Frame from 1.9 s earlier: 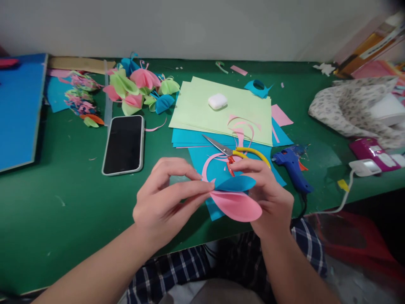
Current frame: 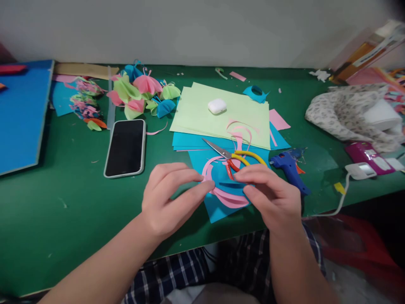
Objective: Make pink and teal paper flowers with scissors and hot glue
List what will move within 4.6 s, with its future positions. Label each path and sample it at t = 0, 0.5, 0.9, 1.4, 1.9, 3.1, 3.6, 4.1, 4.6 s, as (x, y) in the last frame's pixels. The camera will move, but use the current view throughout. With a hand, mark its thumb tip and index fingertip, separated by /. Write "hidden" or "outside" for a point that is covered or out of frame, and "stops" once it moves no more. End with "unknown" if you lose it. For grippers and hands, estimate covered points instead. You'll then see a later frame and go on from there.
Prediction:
pink and teal folded paper flower: (229, 190) (228, 175) (220, 181) (212, 177) (210, 180) (208, 182) (211, 180) (222, 174) (228, 178)
left hand: (202, 184)/(214, 185) (218, 193)/(212, 168) (214, 187)/(210, 170) (203, 183)/(210, 171) (207, 183)/(213, 170) (209, 183)/(216, 175) (209, 184)/(218, 173) (207, 179)/(214, 173) (213, 182)/(215, 170)
right hand: (242, 186)/(238, 180) (238, 173)/(239, 168) (231, 178)/(229, 172) (226, 181)/(223, 178) (216, 188)/(217, 179) (218, 187)/(213, 183) (221, 184)/(213, 176) (227, 178)/(228, 166) (227, 180)/(228, 175)

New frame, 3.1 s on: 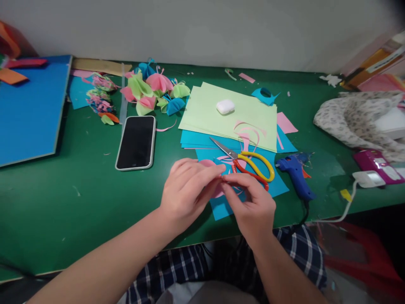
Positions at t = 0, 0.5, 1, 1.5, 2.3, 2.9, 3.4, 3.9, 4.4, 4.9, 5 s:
pink and teal folded paper flower: (216, 179) (219, 177) (230, 173) (235, 177) (234, 182) (235, 174) (232, 174) (228, 177) (225, 173) stops
left hand: (217, 181)/(225, 173) (217, 182)/(228, 171) (215, 176)/(222, 171) (220, 179)/(224, 168) (221, 183)/(226, 179) (218, 179)/(228, 168) (215, 179)/(221, 163) (219, 174)/(213, 148) (215, 166)/(211, 147) (217, 173)/(216, 169) (218, 174)/(218, 172)
right hand: (226, 185)/(221, 180) (228, 183)/(222, 174) (234, 177)/(236, 166) (234, 179)/(236, 174) (232, 185)/(232, 177) (242, 168)/(238, 175) (244, 169)/(237, 186) (252, 176)/(248, 166) (238, 178)/(231, 178) (237, 177)/(230, 175) (236, 177)/(229, 174)

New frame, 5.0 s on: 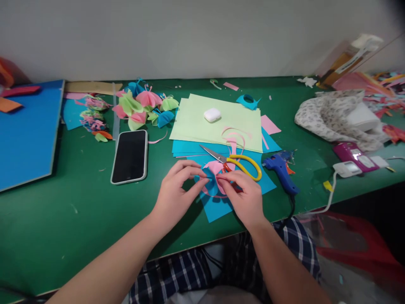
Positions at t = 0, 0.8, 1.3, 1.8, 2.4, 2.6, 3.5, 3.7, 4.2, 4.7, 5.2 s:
pink and teal folded paper flower: (213, 177) (218, 174) (213, 177) (214, 179) (212, 185) (212, 187) (212, 186) (213, 185) (213, 177) (212, 179) (213, 181)
left hand: (206, 179)/(206, 177) (211, 189)/(209, 160) (204, 185)/(202, 159) (203, 182)/(213, 165) (208, 186)/(213, 164) (209, 185)/(211, 163) (207, 184)/(213, 161) (206, 183)/(211, 162) (207, 180)/(206, 173) (209, 184)/(210, 182) (211, 184)/(213, 182)
right hand: (223, 180)/(216, 178) (225, 178)/(222, 178) (224, 180)/(220, 181) (220, 184)/(219, 174) (216, 184)/(212, 183) (215, 185)/(212, 186) (216, 184)/(212, 184) (217, 182)/(215, 179) (206, 199)/(213, 172) (217, 184)/(213, 178) (218, 184)/(212, 177)

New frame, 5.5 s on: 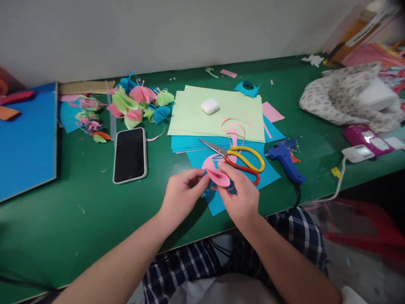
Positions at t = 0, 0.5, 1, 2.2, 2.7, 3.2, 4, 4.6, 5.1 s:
pink and teal folded paper flower: (215, 174) (215, 172) (214, 173) (209, 171) (215, 176) (214, 183) (218, 186) (219, 178) (224, 182)
left hand: (211, 176)/(215, 176) (212, 176)/(215, 174) (211, 176)/(214, 174) (213, 174)/(215, 177) (212, 183)/(214, 187) (212, 185)/(215, 189) (213, 185)/(218, 187) (212, 178)/(213, 179) (214, 184)/(217, 184)
right hand: (220, 177)/(216, 163) (223, 178)/(221, 164) (221, 179)/(223, 165) (222, 174)/(220, 169) (231, 188)/(218, 161) (225, 213)/(214, 165) (210, 211)/(212, 175) (222, 216)/(225, 155) (214, 208)/(221, 169)

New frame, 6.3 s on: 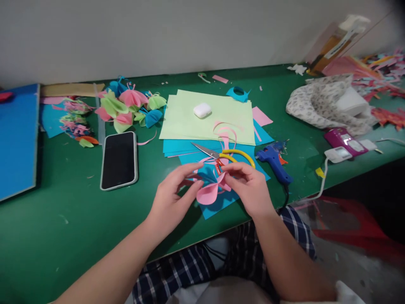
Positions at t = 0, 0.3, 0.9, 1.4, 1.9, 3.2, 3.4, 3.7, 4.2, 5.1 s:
left hand: (201, 184)/(205, 170) (203, 185)/(205, 180) (198, 184)/(201, 184) (195, 185)/(209, 186) (191, 176)/(192, 163) (196, 181)/(200, 181) (197, 182)/(200, 181) (197, 182)/(201, 180) (201, 186)/(208, 185) (201, 185)/(205, 183)
right hand: (223, 175)/(222, 169) (225, 172)/(224, 167) (216, 183)/(219, 168) (226, 174)/(222, 170) (220, 178)/(221, 174) (217, 176)/(218, 167) (215, 181)/(214, 168) (221, 175)/(219, 164) (220, 174)/(217, 167) (217, 180)/(216, 165)

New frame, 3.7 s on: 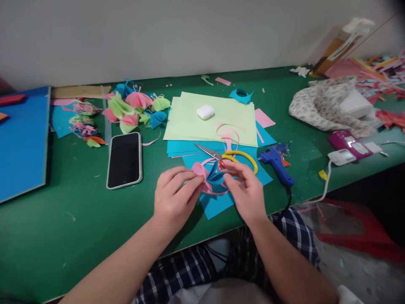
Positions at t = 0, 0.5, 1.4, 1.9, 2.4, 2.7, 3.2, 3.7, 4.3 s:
pink and teal folded paper flower: (208, 177) (213, 180) (209, 180) (206, 175) (205, 175) (193, 175) (174, 182) (175, 180) (174, 190)
left hand: (200, 182)/(205, 180) (204, 186)/(211, 185) (204, 185)/(208, 183) (201, 180)/(204, 177) (201, 179)/(204, 177) (183, 175)/(190, 174) (149, 181)/(159, 174) (165, 189)/(169, 186) (155, 197)/(161, 186)
right hand: (225, 176)/(223, 165) (224, 174)/(220, 167) (220, 180)/(219, 165) (223, 176)/(223, 162) (219, 181)/(219, 165) (226, 176)/(225, 163) (210, 188)/(208, 183) (184, 186)/(186, 189) (187, 199)/(190, 204)

